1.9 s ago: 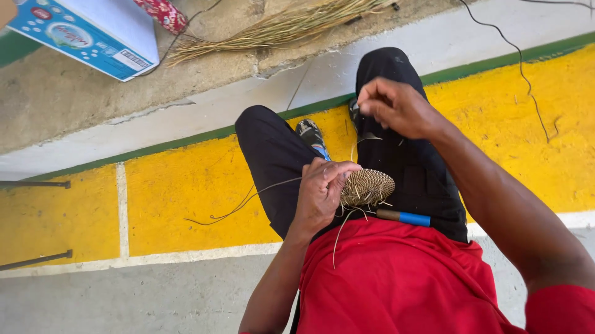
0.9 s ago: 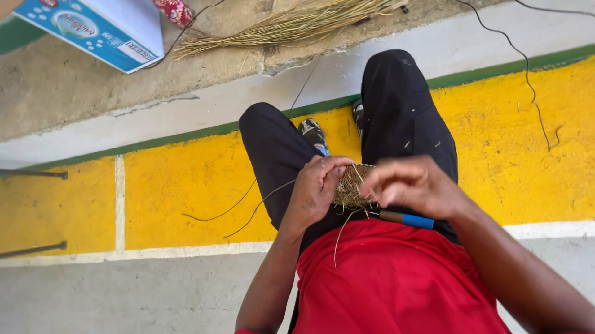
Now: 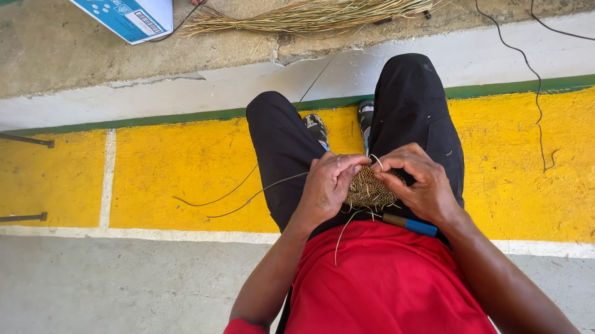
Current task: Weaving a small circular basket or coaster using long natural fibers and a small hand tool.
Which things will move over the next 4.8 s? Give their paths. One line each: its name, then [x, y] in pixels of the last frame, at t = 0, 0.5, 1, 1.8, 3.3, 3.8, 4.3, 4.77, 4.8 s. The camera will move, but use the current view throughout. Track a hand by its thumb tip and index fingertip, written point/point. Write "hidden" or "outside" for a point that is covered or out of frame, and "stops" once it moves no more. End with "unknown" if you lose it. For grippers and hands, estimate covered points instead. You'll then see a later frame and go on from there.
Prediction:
round woven fiber coaster: [369, 187] [367, 188] [369, 189] [375, 192] [373, 187] [373, 189] [366, 200] [363, 205] [363, 204]
left hand: [361, 166]/[368, 160] [361, 168]/[368, 160] [360, 175]/[376, 161] [366, 181]/[366, 179] [364, 182]/[357, 171] [365, 183]/[360, 176] [362, 210]/[357, 201] [348, 218]/[345, 205] [350, 218]/[347, 205]
right hand: [377, 178]/[380, 168] [374, 176]/[378, 166] [377, 182]/[382, 176] [383, 132]/[379, 132] [382, 193]/[388, 177] [380, 194]/[387, 185] [380, 219]/[380, 206] [385, 221]/[385, 213] [385, 220]/[385, 212]

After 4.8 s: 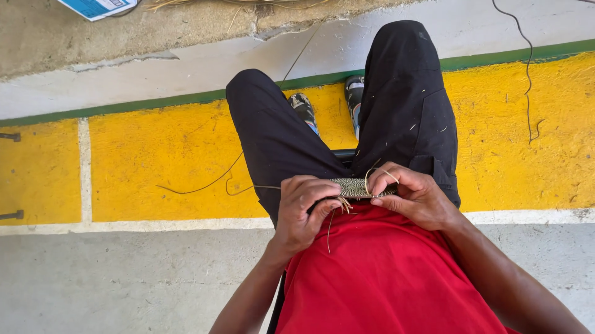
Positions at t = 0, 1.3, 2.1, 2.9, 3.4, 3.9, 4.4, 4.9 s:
round woven fiber coaster: [353, 188] [361, 171] [362, 170] [360, 174] [363, 178] [365, 175] [364, 172] [362, 170]
left hand: [340, 204]/[337, 191] [346, 157]/[365, 143] [345, 155]/[367, 142] [345, 162]/[363, 152] [360, 159]/[362, 156] [358, 152]/[364, 150] [356, 150]/[362, 147] [353, 149]/[363, 143]
right hand: [376, 203]/[376, 195] [400, 124]/[392, 129] [374, 161]/[378, 153] [364, 141]/[359, 137] [362, 109]/[383, 122] [371, 128]/[371, 133] [368, 122]/[372, 129] [381, 154]/[369, 139]

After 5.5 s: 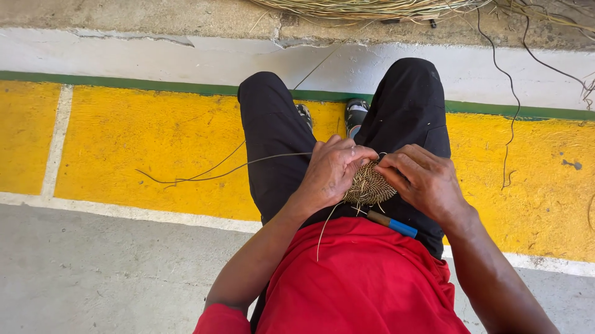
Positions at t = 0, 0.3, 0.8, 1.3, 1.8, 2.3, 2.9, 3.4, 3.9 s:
round woven fiber coaster: [367, 184] [367, 184] [371, 185] [371, 183] [368, 184] [366, 185] [368, 186] [374, 189] [359, 199]
left hand: [365, 161]/[376, 155] [365, 164]/[379, 155] [366, 167]/[380, 162] [367, 158]/[365, 157] [360, 160]/[366, 158] [357, 162]/[370, 157] [358, 169]/[375, 166] [361, 175]/[375, 170] [358, 214]/[347, 202]
right hand: [377, 171]/[385, 164] [373, 169]/[380, 168] [375, 164]/[372, 161] [371, 140]/[384, 148] [371, 140]/[385, 148] [377, 173]/[382, 163] [382, 167]/[378, 160] [377, 149]/[378, 146] [373, 224]/[375, 210]

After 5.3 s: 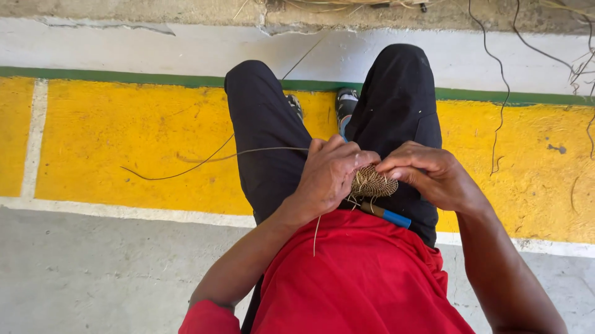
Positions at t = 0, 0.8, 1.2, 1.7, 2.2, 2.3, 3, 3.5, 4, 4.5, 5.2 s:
round woven fiber coaster: [369, 180] [370, 177] [371, 178] [367, 180] [370, 181] [368, 184] [361, 178] [362, 175] [358, 174] [368, 178] [375, 161]
left hand: [357, 167]/[377, 160] [365, 166]/[381, 153] [366, 167]/[382, 154] [353, 167]/[377, 157] [363, 173]/[369, 163] [363, 172]/[366, 163] [358, 165]/[356, 162] [347, 164]/[371, 150] [360, 170]/[359, 145] [379, 160]/[385, 147] [399, 113]/[396, 118]
right hand: [391, 177]/[382, 168] [385, 173]/[393, 168] [379, 171]/[393, 170] [377, 183]/[377, 175] [373, 163]/[368, 161] [380, 140]/[376, 136] [362, 158]/[371, 162] [370, 164]/[365, 156] [376, 160]/[371, 150] [382, 158]/[379, 153] [202, 268]/[183, 220]

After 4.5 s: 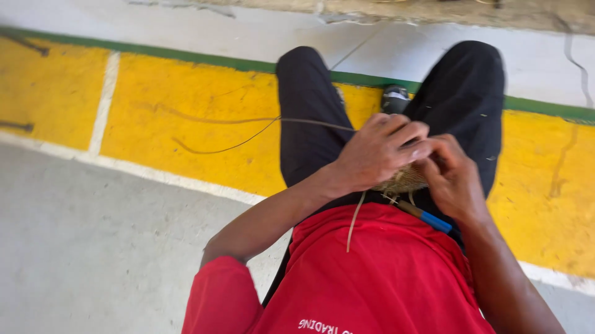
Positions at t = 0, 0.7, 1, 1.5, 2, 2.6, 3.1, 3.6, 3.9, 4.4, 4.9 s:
round woven fiber coaster: [403, 176] [411, 165] [419, 145] [398, 153] [404, 155] [405, 158] [402, 156] [398, 143] [397, 140] stops
blue-handled awl: [423, 215] [423, 209] [423, 207] [423, 203] [412, 190] [411, 202] [412, 192] [413, 176] [413, 166] [414, 166] [418, 163]
left hand: [418, 159]/[427, 147] [444, 119]/[440, 124] [421, 130]/[422, 130] [393, 141]/[395, 137] [397, 140]/[399, 137] [395, 155]/[398, 150] [395, 148]/[399, 142] [392, 136]/[390, 136] [393, 129]/[393, 130] stops
right hand: [421, 159]/[418, 154] [246, 219]/[232, 178] [309, 148]/[289, 126] [408, 213]/[412, 197] [408, 177]/[407, 176] [406, 188]/[402, 190] [427, 169]/[419, 173] [464, 71]/[460, 73] [437, 25]/[438, 22] outside outside

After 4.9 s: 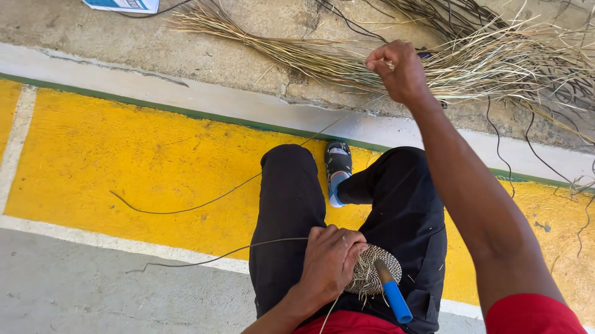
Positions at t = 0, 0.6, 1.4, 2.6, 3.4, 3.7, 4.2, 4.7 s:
round woven fiber coaster: [369, 269] [368, 273] [373, 289] [383, 296] [378, 301] stops
blue-handled awl: [391, 288] [392, 278] [388, 298] [395, 324] [395, 294] stops
single pale fiber strand: [389, 65] [386, 125] [382, 235] [477, 259] [387, 247] [372, 226] [366, 218] [368, 216]
left hand: [366, 245]/[364, 244] [363, 243]/[362, 226] [363, 254]/[366, 245] [384, 283]/[382, 277] [385, 255]/[389, 240] [368, 236]/[364, 229] [363, 227]/[364, 224] [364, 223]/[366, 222]
right hand: [368, 66]/[372, 67] [460, 132]/[459, 141] [417, 226]/[418, 219] [479, 262]/[472, 259] [404, 253]/[398, 246] [423, 156]/[416, 148] [421, 125]/[412, 116] [424, 141]/[420, 131]

